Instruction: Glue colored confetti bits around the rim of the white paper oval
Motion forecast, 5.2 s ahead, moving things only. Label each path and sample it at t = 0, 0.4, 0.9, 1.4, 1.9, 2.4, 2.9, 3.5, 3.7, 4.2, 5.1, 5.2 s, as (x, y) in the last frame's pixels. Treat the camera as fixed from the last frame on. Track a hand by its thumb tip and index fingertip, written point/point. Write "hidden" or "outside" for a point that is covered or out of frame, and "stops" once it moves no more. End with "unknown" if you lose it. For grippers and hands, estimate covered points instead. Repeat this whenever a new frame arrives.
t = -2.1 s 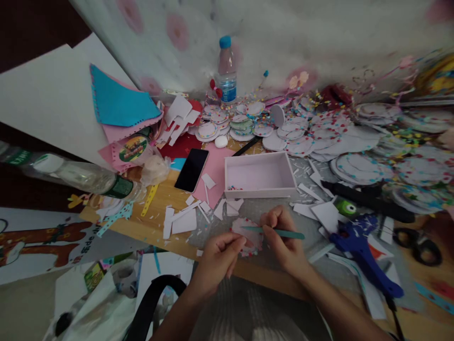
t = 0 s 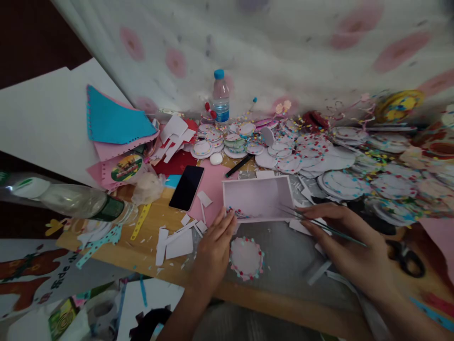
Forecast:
teal tweezers: (323, 226) (292, 216) (289, 213) (277, 213) (277, 212) (285, 210) (294, 212) (281, 211) (275, 215) (284, 211) (275, 211) (285, 210)
right hand: (306, 224)/(306, 219) (279, 216)/(287, 214) (278, 214)/(284, 211) (274, 215)/(275, 214) (274, 211)/(275, 209) (280, 209)/(285, 206) (283, 211)/(293, 206) (279, 211)/(278, 212) (276, 213)/(276, 213) (278, 211)/(279, 211) (275, 210)/(279, 212) (279, 209)/(289, 212)

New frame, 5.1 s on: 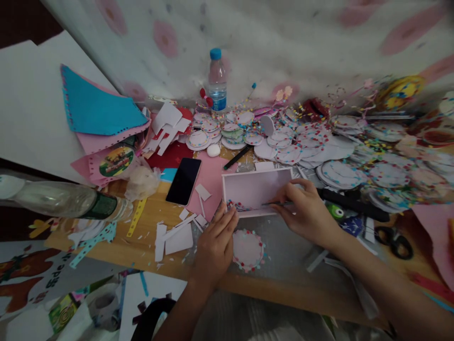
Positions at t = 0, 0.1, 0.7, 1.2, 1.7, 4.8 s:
teal tweezers: (277, 204) (288, 202) (310, 242) (296, 252) (298, 247) hidden
blue hot glue gun: (352, 225) (352, 225) (352, 225) (352, 225) (352, 225) (378, 252)
left hand: (227, 231)/(243, 213) (226, 230)/(242, 212) (245, 243)/(256, 234) (250, 255)/(261, 261) (249, 253)/(260, 259) (228, 250)/(228, 283)
right hand: (277, 202)/(282, 205) (281, 201)/(293, 204) (298, 237)/(335, 244) (285, 250)/(318, 251) (292, 246)/(323, 246) (366, 272)/(368, 259)

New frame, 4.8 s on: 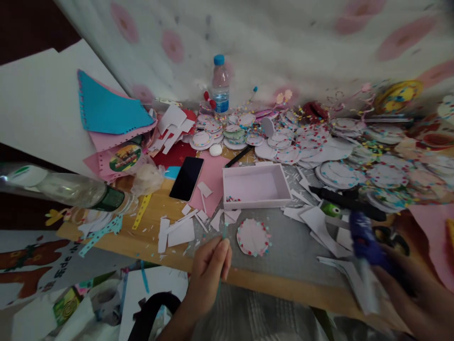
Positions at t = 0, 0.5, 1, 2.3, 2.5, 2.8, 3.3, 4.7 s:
teal tweezers: hidden (243, 244) (247, 248) (241, 275) (252, 275) (267, 271) (299, 244) (292, 243)
blue hot glue gun: (372, 248) (354, 257) (330, 268) (357, 249) stops
left hand: (226, 239)/(226, 269) (245, 250)/(240, 282) (250, 254)/(243, 286) (243, 240)/(245, 273) (249, 241)/(251, 272) (259, 242)/(255, 269) (248, 237)/(249, 245) (256, 237)/(257, 245)

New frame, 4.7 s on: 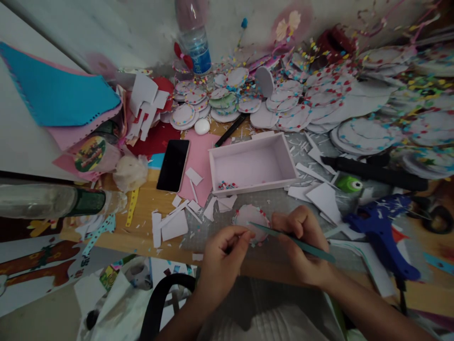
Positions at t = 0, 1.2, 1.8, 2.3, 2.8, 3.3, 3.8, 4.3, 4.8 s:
teal tweezers: (294, 242) (295, 247) (297, 250) (295, 251) (292, 250) (320, 248) (401, 289) (338, 252) (247, 199)
white rectangular box: (253, 165) (253, 165) (253, 165) (253, 165) (253, 165) (253, 165) (249, 166) (254, 175) (255, 178)
left hand: (250, 232)/(253, 239) (253, 234)/(258, 240) (253, 234)/(259, 240) (253, 233)/(258, 240) (252, 233)/(256, 240) (241, 233)/(246, 232) (215, 208)/(221, 188) (217, 227)/(220, 205) (216, 228)/(219, 205)
right hand: (283, 229)/(299, 240) (284, 236)/(299, 247) (287, 241)/(303, 252) (284, 240)/(300, 252) (278, 242)/(296, 251) (305, 238)/(319, 242) (351, 263)/(369, 260) (310, 241)/(316, 239) (246, 196)/(255, 199)

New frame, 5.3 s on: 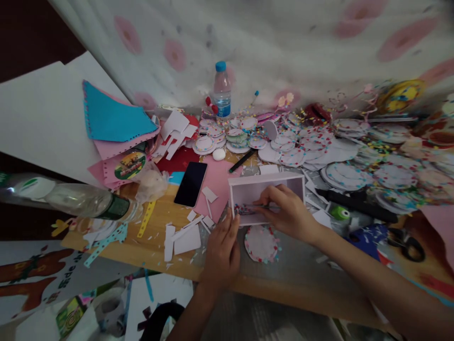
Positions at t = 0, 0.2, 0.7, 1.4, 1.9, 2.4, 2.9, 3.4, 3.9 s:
teal tweezers: (261, 206) (265, 203) (292, 202) (320, 253) (319, 263) (321, 268) (316, 266) (320, 264) (284, 269)
left hand: (232, 241)/(239, 217) (232, 240)/(239, 216) (233, 233)/(239, 209) (260, 245)/(266, 245) (260, 247)/(266, 250) (261, 251)/(268, 253) (259, 253)/(265, 256) (263, 251)/(268, 254) (276, 258)/(288, 280)
right hand: (258, 206)/(265, 207) (262, 204)/(269, 206) (283, 203)/(306, 209) (307, 253)/(348, 267) (307, 263)/(347, 282) (309, 267)/(352, 287) (304, 266)/(347, 285) (309, 263)/(351, 282) unknown

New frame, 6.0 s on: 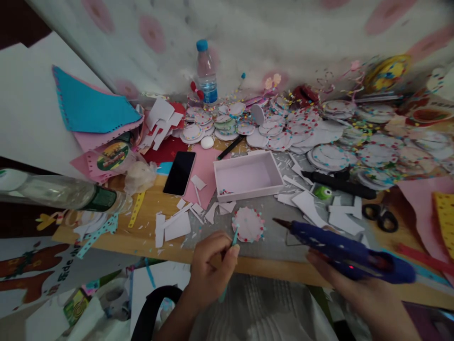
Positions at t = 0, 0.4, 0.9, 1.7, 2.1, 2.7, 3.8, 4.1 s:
teal tweezers: (229, 260) (238, 251) (241, 251) (244, 250) (239, 248) (246, 266) (291, 231) (288, 233)
blue hot glue gun: (367, 252) (321, 255) (320, 255) (317, 254) (328, 241) (339, 225) stops
left hand: (235, 244)/(229, 269) (241, 250)/(230, 272) (242, 254)/(230, 272) (245, 254)/(233, 275) (241, 250)/(234, 274) (246, 238)/(249, 262) (256, 231)/(258, 240) (255, 230)/(258, 240)

